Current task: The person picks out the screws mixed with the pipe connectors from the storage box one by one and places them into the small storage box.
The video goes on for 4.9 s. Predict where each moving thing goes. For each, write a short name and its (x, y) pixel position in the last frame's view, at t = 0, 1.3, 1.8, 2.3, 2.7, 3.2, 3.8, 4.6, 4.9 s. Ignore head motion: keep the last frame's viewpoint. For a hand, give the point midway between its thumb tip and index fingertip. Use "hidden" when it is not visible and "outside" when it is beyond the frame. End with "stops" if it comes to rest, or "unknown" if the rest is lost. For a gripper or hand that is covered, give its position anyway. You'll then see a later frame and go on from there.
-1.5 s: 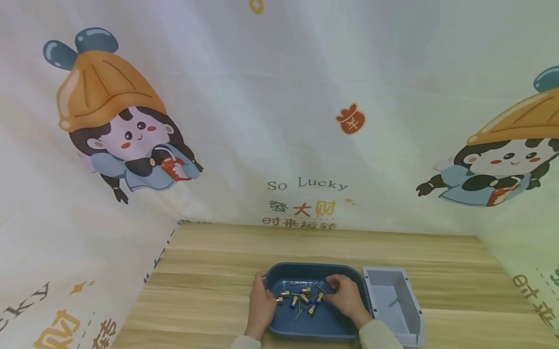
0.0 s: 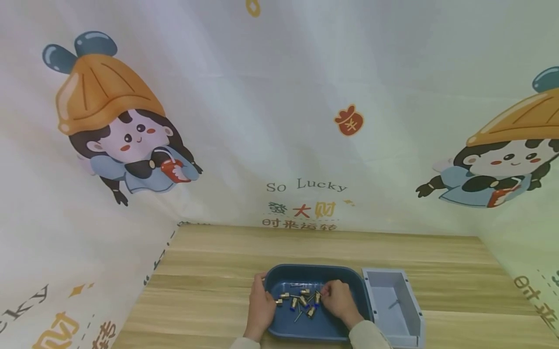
small silver screw: (321, 291) (329, 282) (340, 279) (354, 276) (364, 277) (373, 281) (375, 290) hidden hidden
right hand: (314, 287) (322, 279) (332, 276) (346, 273) (356, 273) (364, 277) (364, 285) (364, 293) (364, 293)

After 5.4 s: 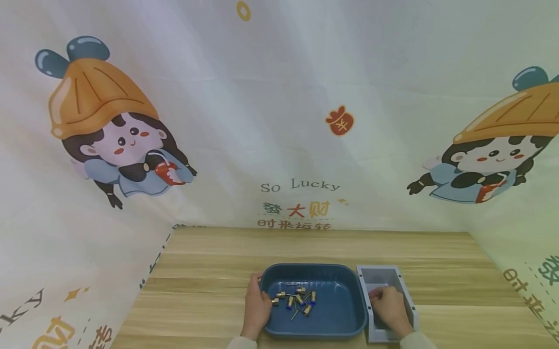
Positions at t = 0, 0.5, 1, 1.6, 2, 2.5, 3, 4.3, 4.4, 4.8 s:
right hand: (358, 289) (360, 280) (359, 270) (344, 262) (332, 266) (320, 269) (311, 273) (304, 283) stops

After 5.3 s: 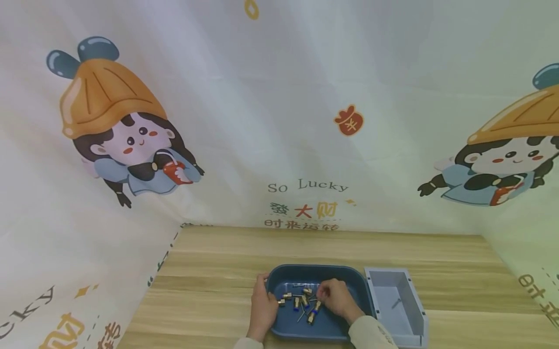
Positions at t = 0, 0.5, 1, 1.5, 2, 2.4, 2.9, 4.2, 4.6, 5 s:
small silver screw: (314, 298) (315, 299) (317, 296) (322, 290) (334, 282) (342, 278) (357, 273) (379, 287) hidden hidden
right hand: (311, 290) (310, 290) (314, 290) (319, 284) (332, 279) (339, 277) (352, 270) (371, 283) (370, 290) (368, 290)

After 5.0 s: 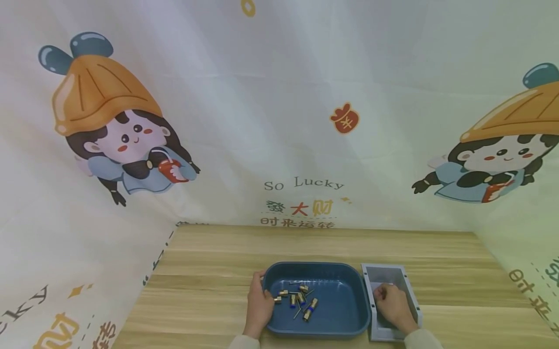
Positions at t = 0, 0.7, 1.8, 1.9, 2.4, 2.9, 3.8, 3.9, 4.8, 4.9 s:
right hand: (363, 287) (364, 287) (362, 269) (361, 267) (352, 262) (342, 265) (323, 270) (321, 271) (309, 279) (308, 279)

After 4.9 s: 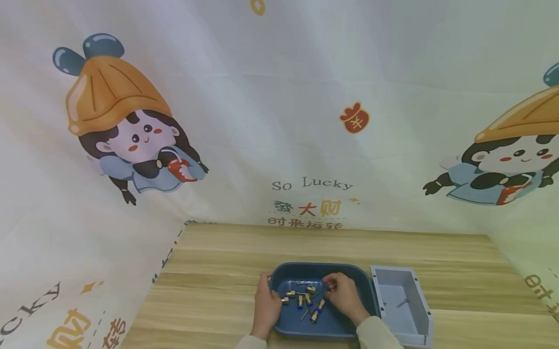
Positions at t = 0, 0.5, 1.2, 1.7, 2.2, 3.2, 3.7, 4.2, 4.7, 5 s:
small silver screw: hidden hidden hidden (315, 296) (319, 291) (343, 278) (358, 273) (369, 275) (377, 280) (380, 282)
right hand: (316, 280) (312, 283) (309, 288) (310, 289) (313, 285) (336, 274) (351, 271) (364, 272) (369, 274) (372, 276)

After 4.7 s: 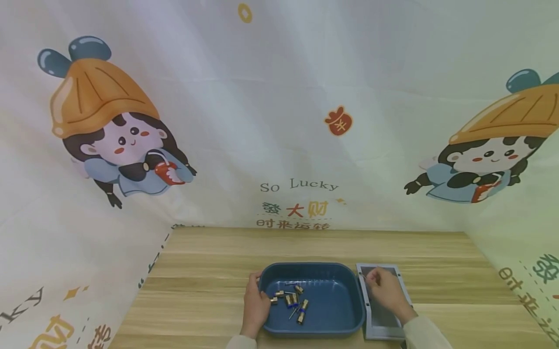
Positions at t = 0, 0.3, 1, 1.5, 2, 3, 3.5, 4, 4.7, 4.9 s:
right hand: (356, 272) (358, 274) (360, 282) (359, 287) (359, 288) (360, 285) (359, 277) (353, 269) (340, 268) (335, 270)

